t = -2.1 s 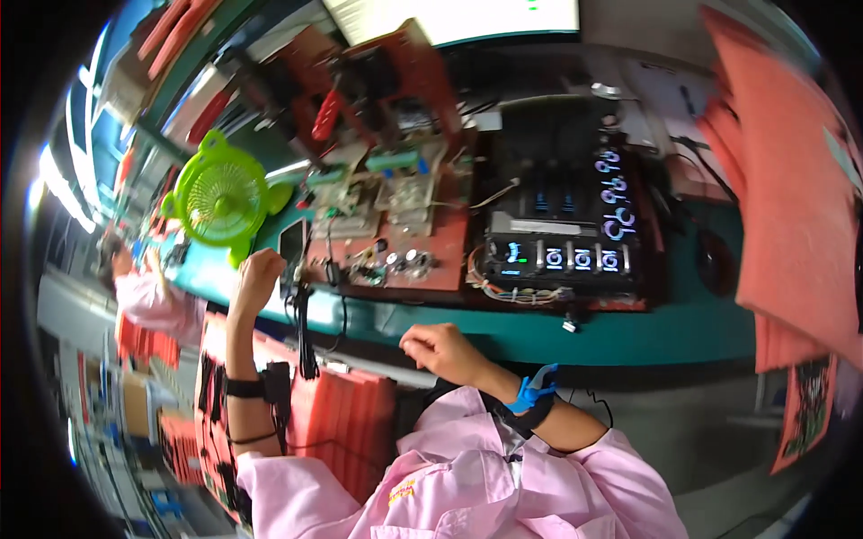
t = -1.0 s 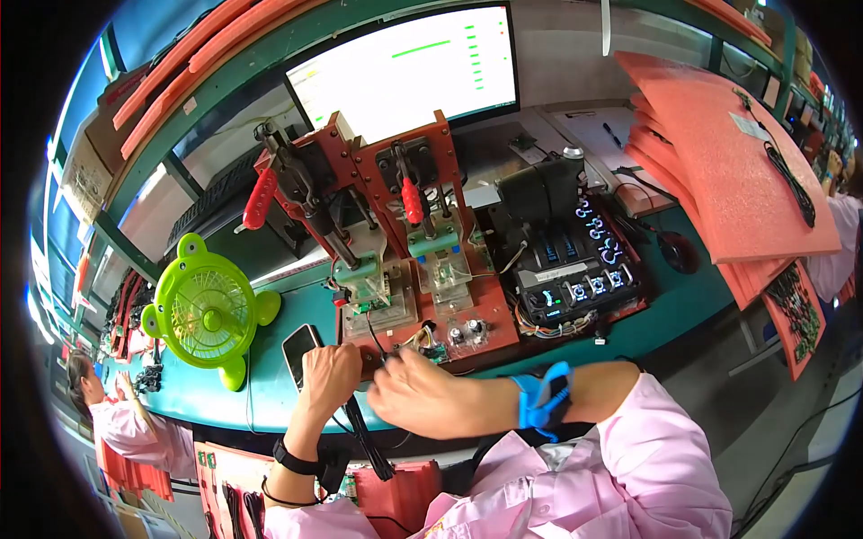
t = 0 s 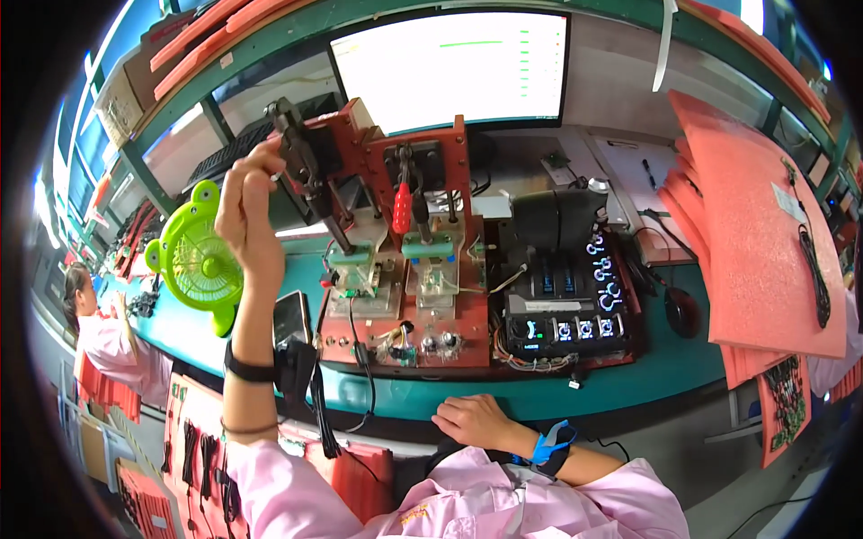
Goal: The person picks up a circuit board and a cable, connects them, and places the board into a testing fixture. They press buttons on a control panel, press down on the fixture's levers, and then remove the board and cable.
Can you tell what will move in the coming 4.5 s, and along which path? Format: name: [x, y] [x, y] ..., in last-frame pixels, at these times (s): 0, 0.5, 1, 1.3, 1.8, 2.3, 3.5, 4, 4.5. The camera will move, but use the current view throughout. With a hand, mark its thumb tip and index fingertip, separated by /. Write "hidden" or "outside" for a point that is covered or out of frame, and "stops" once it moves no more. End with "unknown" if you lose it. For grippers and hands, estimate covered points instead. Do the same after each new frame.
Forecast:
red-handled clamp lever: [259, 164] [254, 178] [255, 179] [227, 153] [198, 108] [253, 174] [245, 183] stops
left hand: [255, 177]/[276, 176] [267, 206]/[248, 167] [255, 204]/[242, 172] [215, 120]/[232, 158] [208, 31]/[198, 85] [235, 185]/[253, 181] [322, 392]/[309, 404] [321, 388]/[309, 399] [306, 358]/[294, 361]
right hand: [436, 418]/[450, 418] [436, 423]/[448, 421] [437, 424]/[449, 421] [438, 421]/[451, 420] [434, 426]/[448, 425] [435, 425]/[446, 422] [451, 420]/[448, 417] stops

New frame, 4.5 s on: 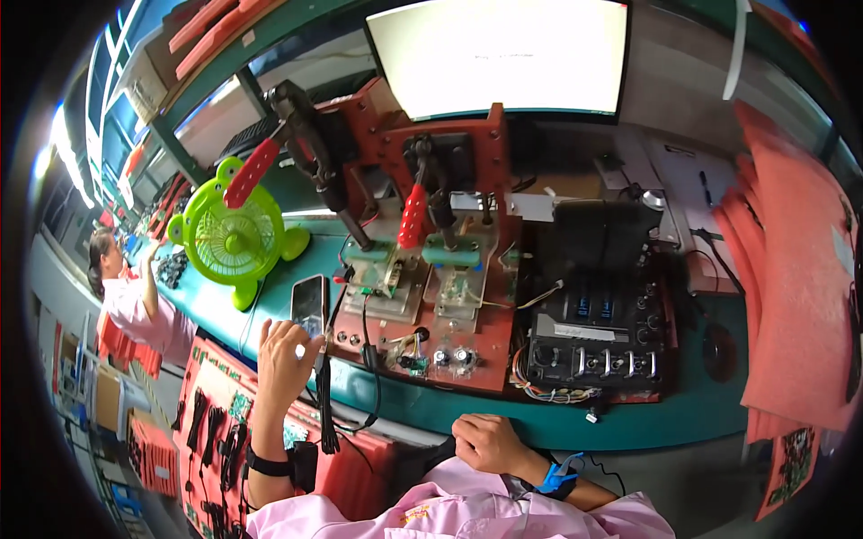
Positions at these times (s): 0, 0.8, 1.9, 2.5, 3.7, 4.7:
green circuit board with black cable: [326, 420] [326, 416] [332, 409] [332, 403] [334, 404] [367, 404]
red-handled clamp lever: [251, 172] [251, 172] [251, 172] [251, 172] [251, 172] [217, 90]
left hand: [320, 345]/[307, 347] [350, 327]/[343, 323] [353, 333]/[350, 322] [341, 321]/[332, 319] [330, 329]/[317, 327] [235, 21]/[251, 41]
right hand: [458, 435]/[463, 435] [451, 431]/[462, 432] [375, 344]/[382, 331] [347, 328]/[354, 320] [340, 343]/[351, 337] [377, 445]/[363, 396]

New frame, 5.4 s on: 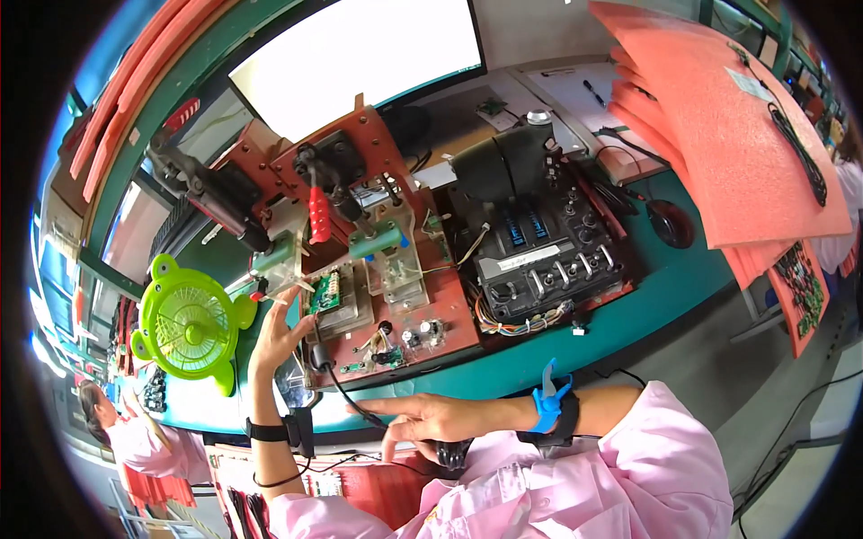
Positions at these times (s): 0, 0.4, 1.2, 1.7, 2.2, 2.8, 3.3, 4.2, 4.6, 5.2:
green circuit board with black cable: [384, 426] [395, 425] [716, 331] [579, 82] [594, 121] [608, 172] stops
green circuit board with black cable: [797, 151] [797, 151] [797, 151] [797, 151] [797, 151] [791, 133] [809, 137] hidden [566, 521] [584, 494]
left hand: [309, 322]/[297, 283] [287, 350]/[279, 324] [598, 282]/[587, 248] [574, 391]/[573, 385] [576, 394]/[575, 389] [563, 395]/[551, 390] outside/[724, 525] outside [450, 395]/[478, 370] [589, 418]/[568, 357]
right hand: [388, 433]/[349, 398] [425, 437]/[392, 414] [734, 395]/[727, 300] [569, 55]/[550, 41] [564, 101]/[567, 100] [774, 122]/[780, 117] [789, 64]/[791, 67] unknown

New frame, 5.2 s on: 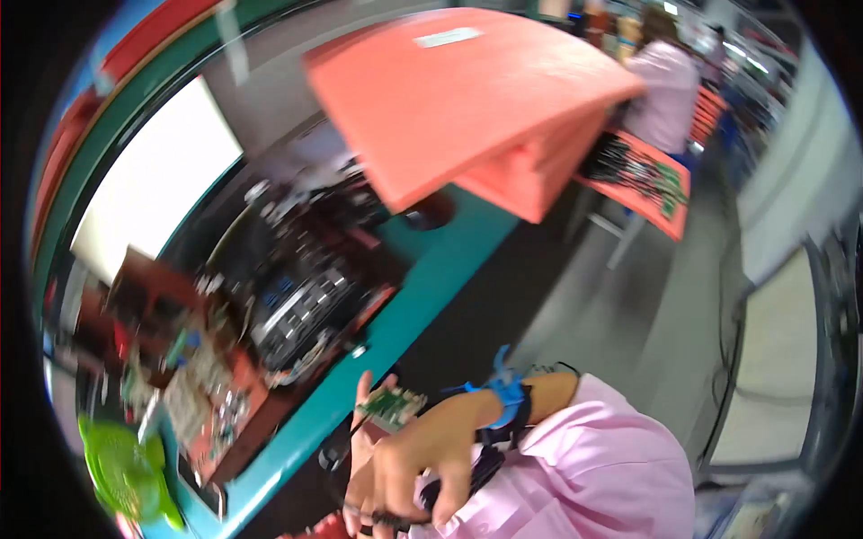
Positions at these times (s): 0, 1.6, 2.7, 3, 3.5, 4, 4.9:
green circuit board with black cable: [445, 492] [296, 494] [335, 510] [334, 493] [353, 505] [314, 490] [309, 519]
left hand: [397, 421]/[373, 375] [183, 432]/[172, 405] unknown
right hand: [432, 522]/[428, 513] [270, 500]/[250, 493] [323, 516]/[313, 511] [328, 512]/[324, 501] [320, 496]/[326, 493] [322, 483]/[316, 479] [319, 496]/[310, 491]

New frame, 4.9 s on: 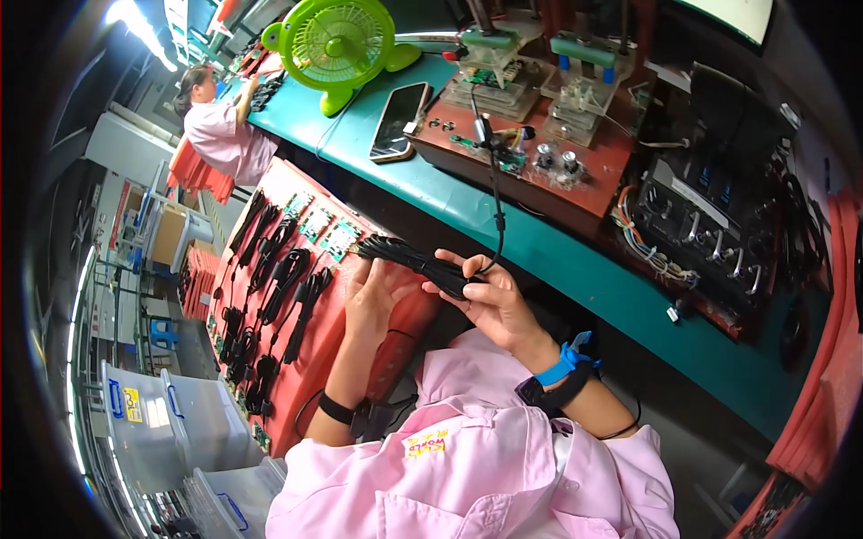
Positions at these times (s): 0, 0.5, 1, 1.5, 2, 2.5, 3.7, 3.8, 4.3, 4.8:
green circuit board with black cable: [421, 264] [409, 264] [415, 229] [398, 208] [405, 208] [409, 210] [404, 213] [398, 212] [402, 214] [404, 217]
left hand: [384, 265]/[389, 242] [389, 215]/[376, 184] [403, 172]/[396, 159] [364, 134]/[362, 135] [399, 144]/[407, 164] [397, 141]/[396, 162] [444, 132]/[440, 129] [439, 133]/[440, 125] [433, 131]/[420, 133] [443, 134]/[429, 135]
right hand: [466, 292]/[466, 278] [432, 266]/[412, 278] [506, 249]/[500, 251] [448, 259]/[450, 236] [411, 209]/[417, 203] [415, 205]/[420, 200] [491, 287]/[504, 267] [493, 277]/[502, 262] [507, 264]/[509, 263] [505, 265]/[505, 264]

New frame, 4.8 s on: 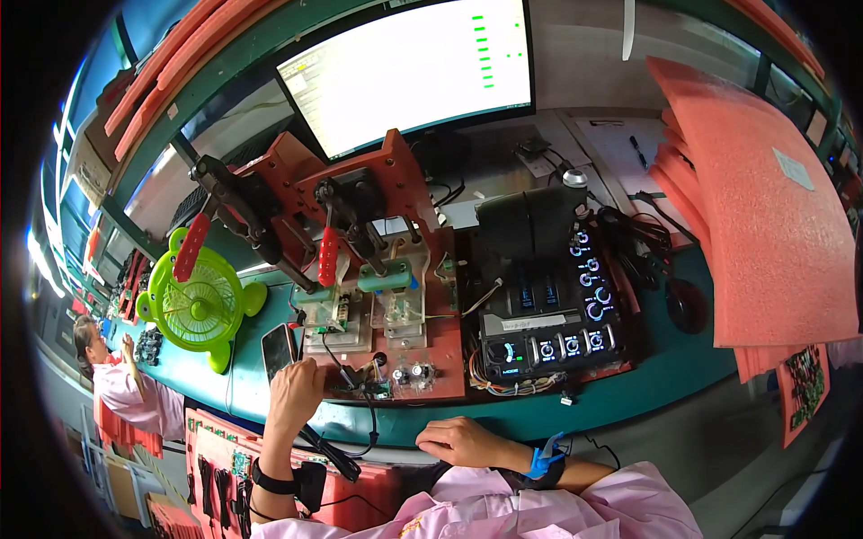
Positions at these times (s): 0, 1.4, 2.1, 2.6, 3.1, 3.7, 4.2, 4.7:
green circuit board with black cable: [332, 454] [326, 450] [292, 423] stops
left hand: [321, 373]/[311, 377] [310, 388]/[313, 373] [347, 385]/[350, 361] [323, 399]/[336, 368] [383, 414]/[386, 382] [365, 387]/[362, 379] [372, 391]/[368, 381] [349, 398]/[351, 366]
right hand: [424, 447]/[424, 445] [333, 393]/[331, 369] [370, 443]/[362, 423] [370, 417]/[356, 369] [412, 428]/[398, 409] [440, 434]/[433, 429] [436, 432]/[430, 430] [417, 421]/[396, 387]

